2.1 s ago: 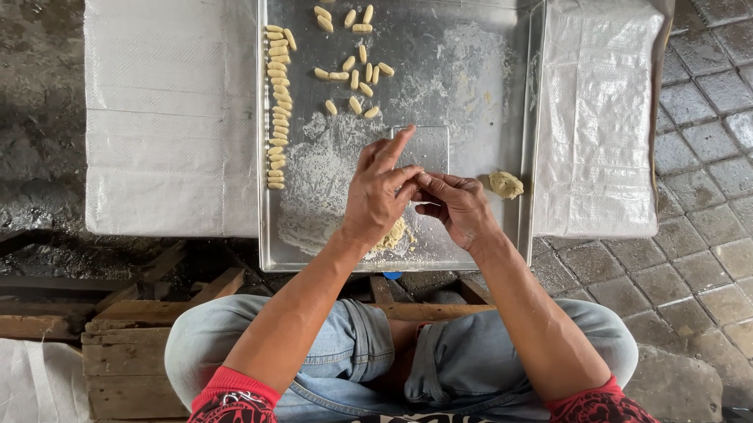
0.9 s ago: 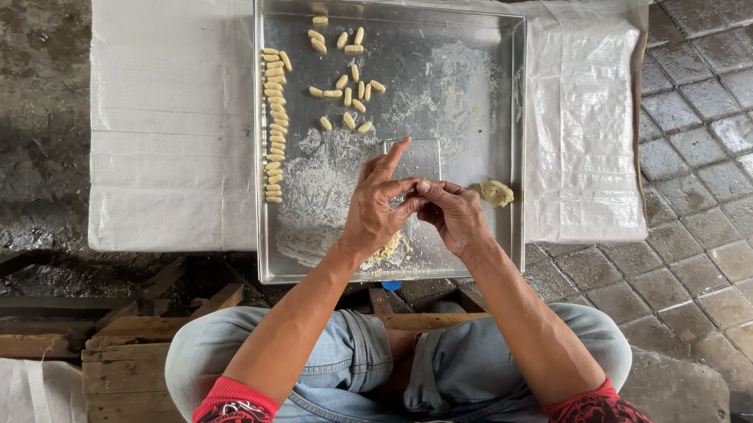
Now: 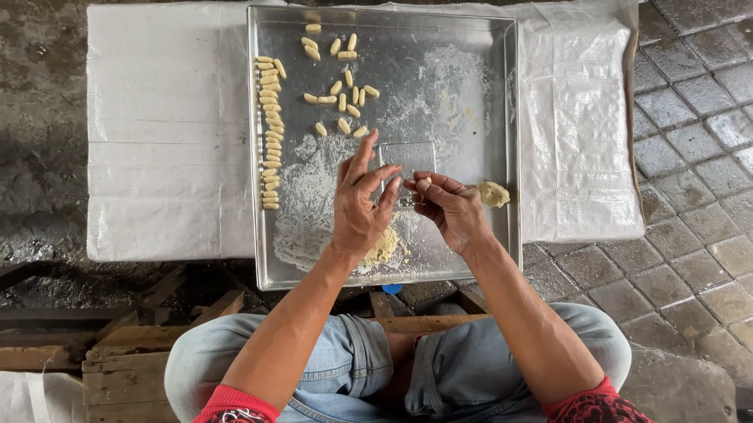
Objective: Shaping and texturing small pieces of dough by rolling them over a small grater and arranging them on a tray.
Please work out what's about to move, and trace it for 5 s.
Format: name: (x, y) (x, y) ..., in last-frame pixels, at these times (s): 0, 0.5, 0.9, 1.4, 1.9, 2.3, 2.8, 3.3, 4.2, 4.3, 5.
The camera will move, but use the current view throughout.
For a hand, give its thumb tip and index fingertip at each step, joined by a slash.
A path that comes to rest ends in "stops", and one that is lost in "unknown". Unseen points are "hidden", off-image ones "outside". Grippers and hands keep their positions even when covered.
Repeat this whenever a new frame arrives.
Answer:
small dough piece: (426, 181) (420, 182) (421, 183) (429, 181) (431, 177) (425, 180) (416, 186) (373, 191) (326, 126) stops
left hand: (399, 179)/(402, 171) (378, 168)/(387, 159) (379, 171)/(387, 161) (387, 171)/(392, 167) (388, 174)/(393, 167) (394, 179)/(399, 173) (415, 198)/(412, 180) (374, 195)/(378, 190) (379, 253)/(379, 223) (377, 255)/(380, 228) (381, 245)/(380, 217)
right hand: (419, 183)/(417, 177) (414, 187)/(415, 179) (416, 187)/(418, 178) (420, 183)/(423, 179) (421, 181)/(425, 173) (417, 185)/(421, 172) (412, 186)/(417, 182) (404, 188)/(407, 186) (390, 245)/(386, 232) (387, 248)/(383, 237) (383, 242)/(390, 232)

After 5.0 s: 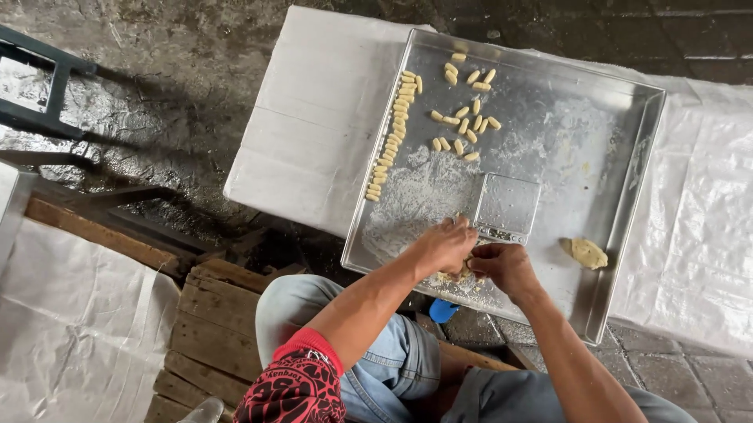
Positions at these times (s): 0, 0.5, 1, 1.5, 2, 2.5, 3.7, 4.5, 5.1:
small dough piece: hidden (477, 243) (523, 220) (502, 205) (495, 224) (504, 214) (505, 219) (511, 218) (511, 239)
left hand: (457, 267)/(465, 241) (461, 272)/(464, 240) (463, 265)/(465, 243) (470, 220)/(471, 215) (491, 230)/(496, 218) (501, 221)/(504, 210) (501, 221)/(498, 210) (507, 222)/(508, 219) (515, 242)/(522, 226)
right hand: (463, 263)/(472, 257) (471, 256)/(475, 246) (525, 227)/(527, 213) (517, 218)/(507, 201) (497, 228)/(502, 220) (499, 220)/(507, 212) (507, 220)/(507, 216) (511, 220)/(513, 219) (509, 241)/(510, 242)

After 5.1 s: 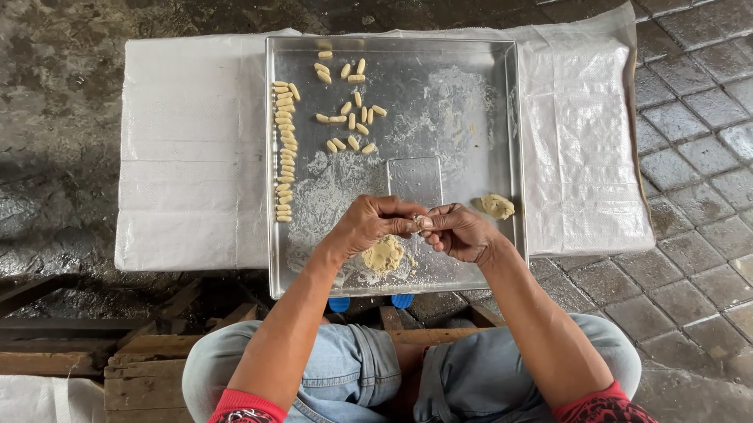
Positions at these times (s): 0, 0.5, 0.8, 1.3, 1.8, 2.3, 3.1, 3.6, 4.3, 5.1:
small dough piece: (420, 221) (406, 197) (407, 200) (404, 207) (409, 209) (402, 210) (405, 203) (408, 202) (412, 203) (415, 203)
left hand: (419, 224)/(422, 207) (406, 199)/(402, 193) (404, 199)/(405, 200) (405, 204)/(403, 202) (402, 206)/(404, 210) (404, 208)/(405, 207) (406, 204)/(404, 192) (411, 200)/(411, 199) (409, 205)/(413, 181) (415, 207)/(418, 194)
right hand: (421, 221)/(424, 222) (410, 202)/(412, 200) (410, 206)/(412, 197) (403, 209)/(402, 201) (406, 217)/(409, 198) (400, 212)/(403, 197) (402, 211)/(399, 194) (403, 209)/(400, 191) (413, 192)/(404, 202) (414, 197)/(405, 206)

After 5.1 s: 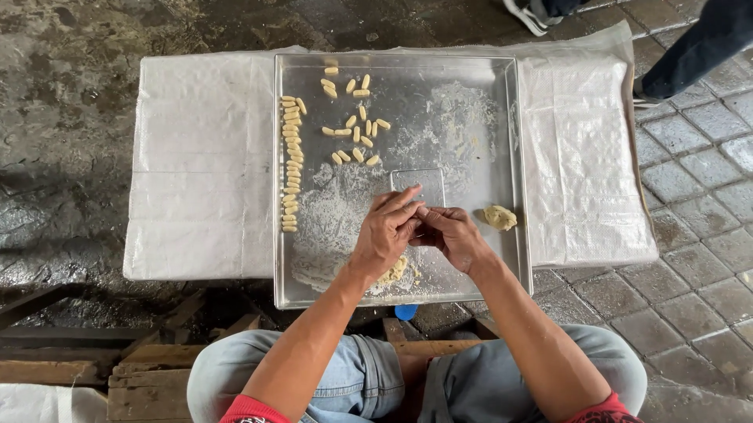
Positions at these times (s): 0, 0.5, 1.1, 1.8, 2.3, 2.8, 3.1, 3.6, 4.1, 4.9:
small dough piece: (420, 213) (421, 210) (434, 199) (442, 195) (438, 195) (437, 198) (435, 197) (431, 203) (415, 204) (372, 216)
left hand: (420, 216)/(423, 204) (425, 213)/(426, 204) (410, 201)/(404, 184) (401, 198)/(406, 191) (400, 198)/(405, 192) (402, 200)/(407, 194) (411, 206)/(413, 198) (423, 213)/(418, 198) (412, 213)/(413, 205) (366, 219)/(370, 215)
right hand: (419, 207)/(410, 215) (425, 206)/(416, 212) (432, 196)/(427, 194) (436, 196)/(430, 189) (434, 199)/(436, 190) (433, 198)/(436, 193) (433, 200)/(433, 186) (429, 202)/(432, 197) (417, 206)/(421, 201) (419, 203)/(421, 210)

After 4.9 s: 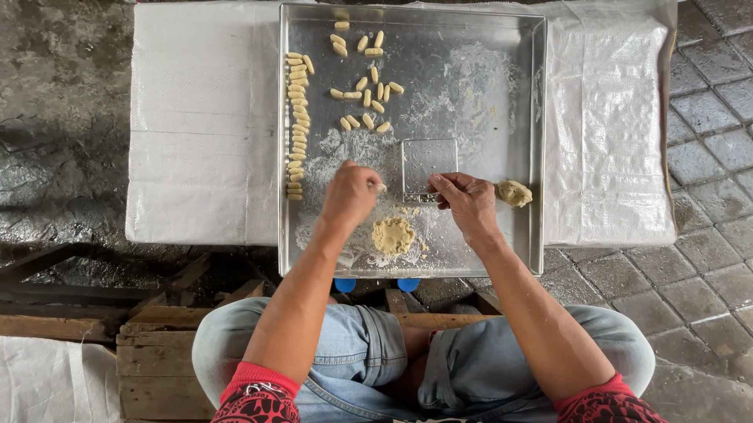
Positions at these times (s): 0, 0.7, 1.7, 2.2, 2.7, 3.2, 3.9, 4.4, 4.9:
small dough piece: (380, 187) (312, 88) stops
small dough piece: hidden hidden hidden (419, 203) (430, 174) (417, 187) (425, 191) (423, 182) (419, 187)
left hand: (374, 189)/(378, 186) (357, 183)/(354, 172) (387, 235)/(394, 215) (395, 243)/(394, 217) (392, 218)/(394, 200) (414, 201)/(415, 189) (428, 196)/(428, 179) (424, 184)/(424, 176) (414, 184)/(414, 183)
right hand: (431, 174)/(433, 182) (418, 221)/(414, 210) (404, 234)/(407, 227) (419, 198)/(425, 192) (431, 185)/(431, 168) (421, 190)/(424, 181) (428, 187)/(427, 189) (427, 182)/(425, 177) (425, 191)/(427, 179)

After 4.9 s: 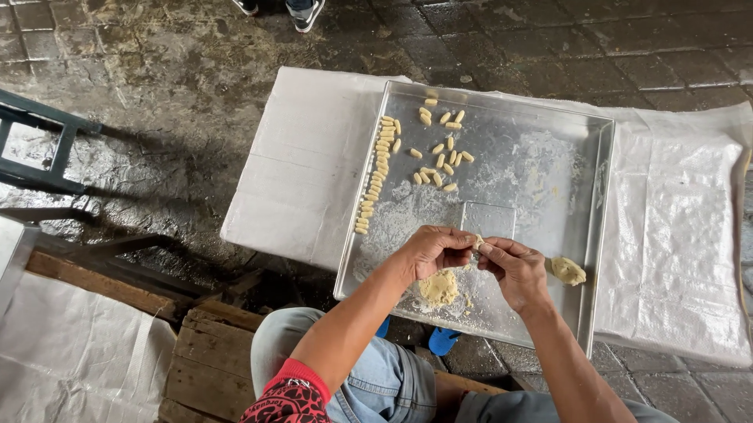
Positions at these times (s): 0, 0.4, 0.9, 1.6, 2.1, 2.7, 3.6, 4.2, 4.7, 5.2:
left hand: (474, 240)/(473, 239) (473, 241)/(473, 241) (482, 239)/(478, 232) (480, 232)/(478, 242) (474, 243)/(474, 236) (476, 238)/(476, 243) (476, 238)/(473, 236) (484, 234)/(480, 247) (478, 247)/(475, 251) (490, 250)/(487, 254)

